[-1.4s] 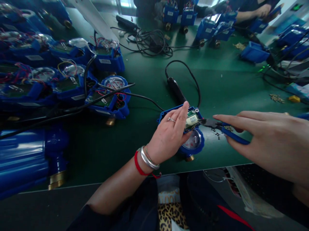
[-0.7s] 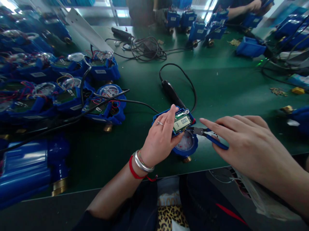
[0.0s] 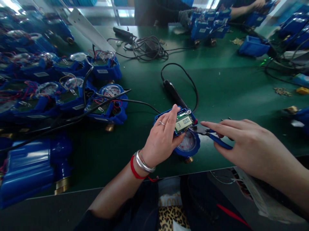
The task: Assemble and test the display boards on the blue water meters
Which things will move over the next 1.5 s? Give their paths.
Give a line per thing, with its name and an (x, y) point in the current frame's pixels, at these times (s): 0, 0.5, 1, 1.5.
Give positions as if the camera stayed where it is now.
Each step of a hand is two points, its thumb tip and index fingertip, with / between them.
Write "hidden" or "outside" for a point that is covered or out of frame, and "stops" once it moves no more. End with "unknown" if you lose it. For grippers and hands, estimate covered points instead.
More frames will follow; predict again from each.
blue-handled cutting pliers: (212, 135) (211, 116) (216, 117) (216, 117)
left hand: (185, 132)/(182, 105) (182, 132)/(176, 102) (184, 133)/(170, 100) (184, 134)/(172, 100)
right hand: (216, 136)/(205, 122) (209, 121)/(211, 111) (203, 120)/(197, 119) (211, 124)/(213, 110)

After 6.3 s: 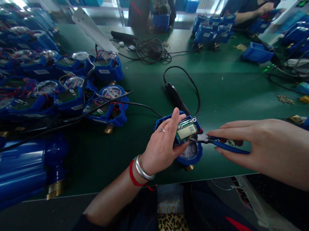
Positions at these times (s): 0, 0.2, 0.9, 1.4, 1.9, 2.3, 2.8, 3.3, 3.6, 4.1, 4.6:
blue-handled cutting pliers: (219, 142) (222, 142) (223, 141) (218, 119) stops
left hand: (192, 144)/(179, 107) (192, 143)/(177, 106) (192, 144)/(178, 106) (188, 142)/(178, 107) (188, 145)/(182, 109) (190, 147)/(186, 112) (184, 141)/(189, 114) (185, 140)/(180, 116) (178, 135)/(179, 133) (175, 134)/(176, 134) (177, 137)/(178, 137)
right hand: (216, 146)/(207, 137) (220, 145)/(209, 135) (222, 149)/(208, 138) (215, 123)/(215, 114) (201, 114)/(189, 112) (194, 111)/(183, 114) (199, 115)/(187, 116) (199, 113)/(190, 117) (199, 114)/(192, 119) (196, 113)/(186, 117) (198, 114)/(188, 119)

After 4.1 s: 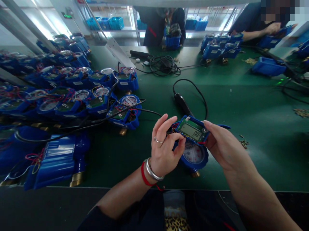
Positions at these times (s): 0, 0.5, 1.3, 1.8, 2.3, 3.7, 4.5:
left hand: (182, 139)/(183, 138) (184, 141)/(185, 141) (184, 142)/(186, 142) (184, 142)/(186, 144) (190, 142)/(187, 119) (189, 142)/(192, 134) (188, 141)/(192, 135)
right hand: (202, 122)/(192, 124) (203, 122)/(194, 126) (188, 139)/(188, 125) (187, 139)/(187, 126) (191, 139)/(186, 124) (193, 136)/(188, 120) (192, 137)/(189, 117)

